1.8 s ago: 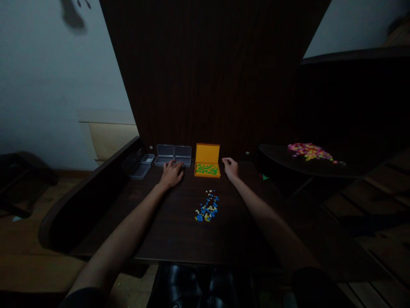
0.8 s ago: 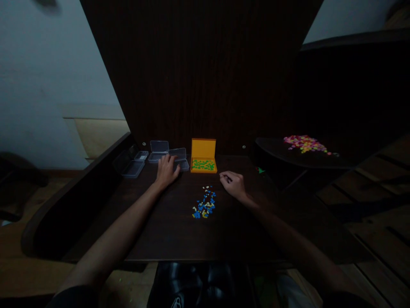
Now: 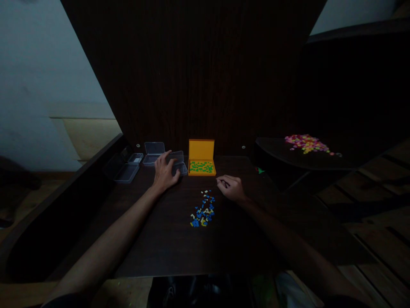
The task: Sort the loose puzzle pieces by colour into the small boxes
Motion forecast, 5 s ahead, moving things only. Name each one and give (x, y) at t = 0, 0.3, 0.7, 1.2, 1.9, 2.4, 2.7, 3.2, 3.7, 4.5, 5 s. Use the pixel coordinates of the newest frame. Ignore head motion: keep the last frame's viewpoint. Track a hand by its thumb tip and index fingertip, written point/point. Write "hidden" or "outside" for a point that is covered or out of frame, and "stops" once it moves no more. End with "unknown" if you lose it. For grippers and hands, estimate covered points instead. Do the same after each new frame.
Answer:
clear plastic hinged box: (177, 165) (177, 164) (177, 166) (177, 167) (177, 174) (180, 176) (183, 179) (185, 182) stops
left hand: (178, 170)/(177, 162) (178, 170)/(178, 161) (178, 172)/(177, 157) (177, 172)/(175, 154) (176, 179)/(174, 163) (181, 181)/(178, 168) (183, 185)/(182, 171) (186, 188)/(185, 173) (186, 191)/(185, 174) (187, 194)/(185, 177) (185, 198)/(186, 178)
right hand: (219, 180)/(216, 184) (219, 182)/(216, 186) (217, 189)/(213, 188) (216, 192)/(209, 189) (215, 192)/(208, 190) (217, 194)/(210, 195) (216, 196)/(206, 196) (216, 195)/(206, 191) (213, 197)/(208, 194) (210, 197)/(209, 197) (211, 196)/(211, 197)

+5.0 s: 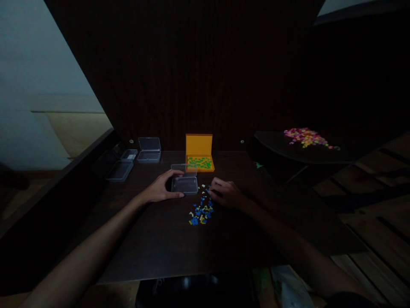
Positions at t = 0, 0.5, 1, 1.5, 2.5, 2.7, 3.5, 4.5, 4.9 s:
clear plastic hinged box: (184, 181) (180, 173) (178, 170) (178, 169) (181, 169) (181, 170) (198, 185) (201, 191) (202, 191)
left hand: (183, 196)/(183, 175) (181, 186)/(177, 168) (180, 183)/(174, 164) (182, 181)/(175, 162) (184, 182)/(177, 162) (185, 183)/(177, 163) (201, 201)/(199, 176) (202, 206)/(201, 179) (203, 207)/(203, 179)
right hand: (210, 193)/(210, 194) (212, 188)/(208, 187) (214, 189)/(208, 189) (206, 188)/(199, 186) (203, 188)/(203, 190) (203, 187)/(203, 188) (203, 188)/(202, 189) stops

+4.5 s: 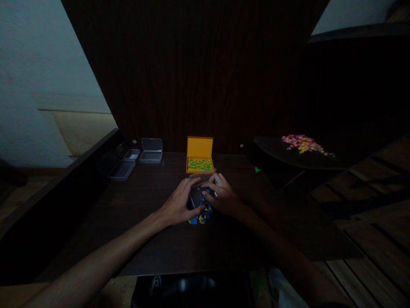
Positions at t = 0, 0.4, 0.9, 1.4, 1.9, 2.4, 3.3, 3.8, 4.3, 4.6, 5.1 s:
clear plastic hinged box: (201, 191) (202, 191) (202, 190) (201, 191) (202, 190) (201, 191) (201, 191) (202, 191) (192, 181) (188, 177) (187, 176)
left hand: (202, 206)/(202, 179) (203, 207)/(203, 180) (204, 208)/(203, 181) (202, 207)/(202, 180) (203, 207)/(202, 180) (202, 208)/(202, 180) (203, 209)/(203, 181) (203, 209)/(203, 181) (193, 194)/(189, 172) (190, 190)/(183, 168) (189, 189)/(183, 168)
right hand: (205, 192)/(201, 189) (203, 192)/(202, 189) (203, 192)/(201, 193) (208, 195)/(207, 196) (208, 193)/(207, 195) (208, 195)/(207, 195) (208, 195)/(207, 193) (207, 196)/(205, 192) (212, 187)/(208, 189) (204, 194)/(203, 192) (203, 194)/(202, 193)

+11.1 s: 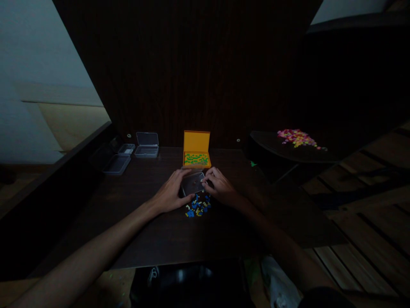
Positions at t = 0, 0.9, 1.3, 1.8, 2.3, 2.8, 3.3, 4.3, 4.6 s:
left hand: (193, 195)/(193, 171) (194, 197)/(195, 172) (194, 197)/(195, 172) (194, 194)/(190, 169) (192, 191)/(188, 168) (190, 188)/(185, 166) (191, 189)/(186, 167) (194, 197)/(193, 172) (191, 190)/(187, 167)
right hand: (204, 184)/(203, 184) (202, 187)/(202, 187) (202, 187)/(201, 184) (213, 174)/(208, 177) (215, 181)/(213, 181) (212, 188)/(209, 187) (212, 177)/(209, 177) (212, 175)/(207, 176) (211, 183)/(207, 180)

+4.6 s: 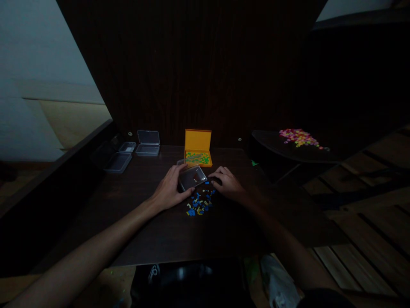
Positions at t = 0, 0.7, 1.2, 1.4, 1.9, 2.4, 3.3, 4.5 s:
left hand: (192, 188)/(188, 166) (192, 188)/(188, 166) (193, 190)/(190, 168) (193, 190)/(190, 168) (194, 192)/(191, 169) (196, 195)/(196, 172) (191, 188)/(187, 166) (190, 186)/(185, 165)
right hand: (212, 182)/(208, 179) (211, 178)/(210, 181) (210, 178)/(208, 179) (209, 178)/(206, 179) (208, 180)/(204, 180) (204, 184)/(201, 183) (209, 184)/(205, 182) (212, 177)/(212, 178)

